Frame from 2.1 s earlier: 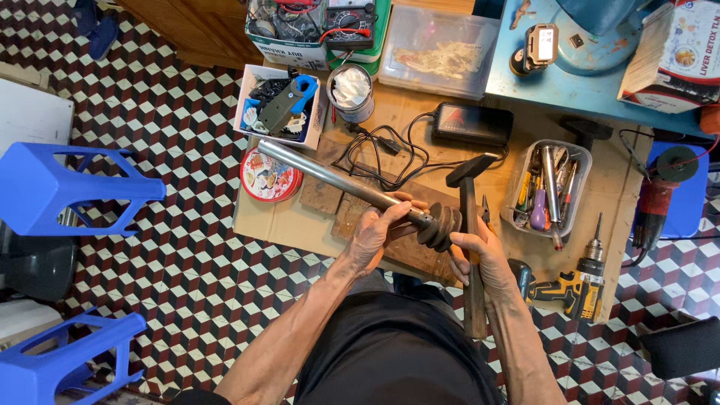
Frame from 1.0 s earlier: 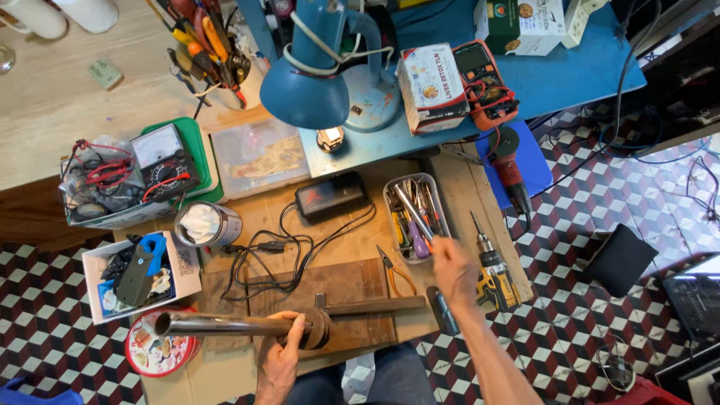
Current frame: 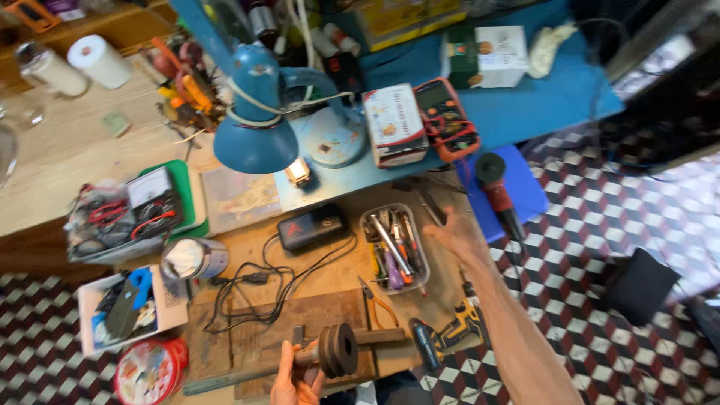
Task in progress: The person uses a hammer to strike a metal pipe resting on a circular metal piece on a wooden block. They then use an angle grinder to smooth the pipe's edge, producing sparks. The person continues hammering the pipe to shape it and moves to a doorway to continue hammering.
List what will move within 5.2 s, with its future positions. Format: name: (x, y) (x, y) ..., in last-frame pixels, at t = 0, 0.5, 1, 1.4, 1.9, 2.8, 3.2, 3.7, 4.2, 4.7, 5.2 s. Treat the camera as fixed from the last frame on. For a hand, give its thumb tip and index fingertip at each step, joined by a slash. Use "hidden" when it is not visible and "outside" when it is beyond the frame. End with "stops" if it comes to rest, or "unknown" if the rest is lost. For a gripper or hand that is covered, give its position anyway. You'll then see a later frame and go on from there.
steel pipe with round grooved metal piece on its end: (273, 367) (368, 288) (639, 312) outside outside outside outside outside outside outside outside
large cross-peen hammer with dark handle: (432, 206) outside outside outside outside outside outside outside outside outside outside
left hand: (282, 345)/(297, 345) (409, 305)/(411, 308) (687, 333)/(677, 346) outside outside outside outside outside outside outside outside
right hand: (422, 231)/(437, 214) outside outside outside outside outside outside outside outside outside outside

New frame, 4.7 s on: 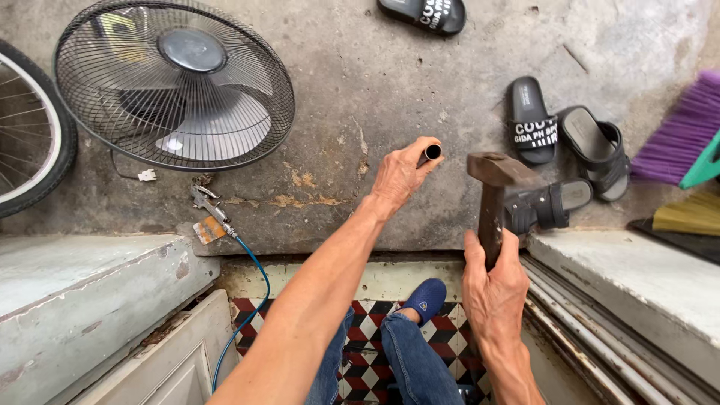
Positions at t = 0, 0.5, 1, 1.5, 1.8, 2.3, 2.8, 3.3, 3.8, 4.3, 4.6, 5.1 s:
large cross-peen hammer with dark handle: (492, 214) (471, 184) (474, 181) (462, 180) (518, 187) (492, 187) (506, 195) (526, 206) (566, 194) (506, 188) (465, 182) (461, 194)
right hand: (471, 237)/(484, 232) (460, 204)/(479, 192) (465, 201)/(483, 194) (452, 195)/(473, 198) (473, 192)/(496, 187) (471, 215)/(502, 187) (453, 204)/(503, 164) (492, 213)/(517, 188) (502, 191)/(519, 187) (467, 195)/(492, 195) (454, 205)/(475, 199) (451, 208)/(470, 208)

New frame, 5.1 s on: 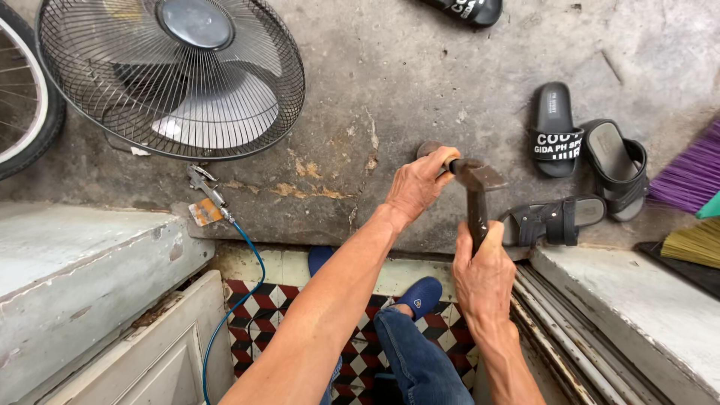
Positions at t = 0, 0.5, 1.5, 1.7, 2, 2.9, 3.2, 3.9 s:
steel pipe with round grooved metal piece on its end: (448, 164) (442, 163) outside outside outside outside outside outside
large cross-peen hammer with dark handle: (477, 210) (470, 254) outside outside outside outside outside outside
left hand: (458, 170)/(458, 150) (455, 162)/(453, 146) outside outside outside unknown
right hand: (465, 225)/(485, 226) (456, 271)/(467, 277) outside outside outside outside outside outside

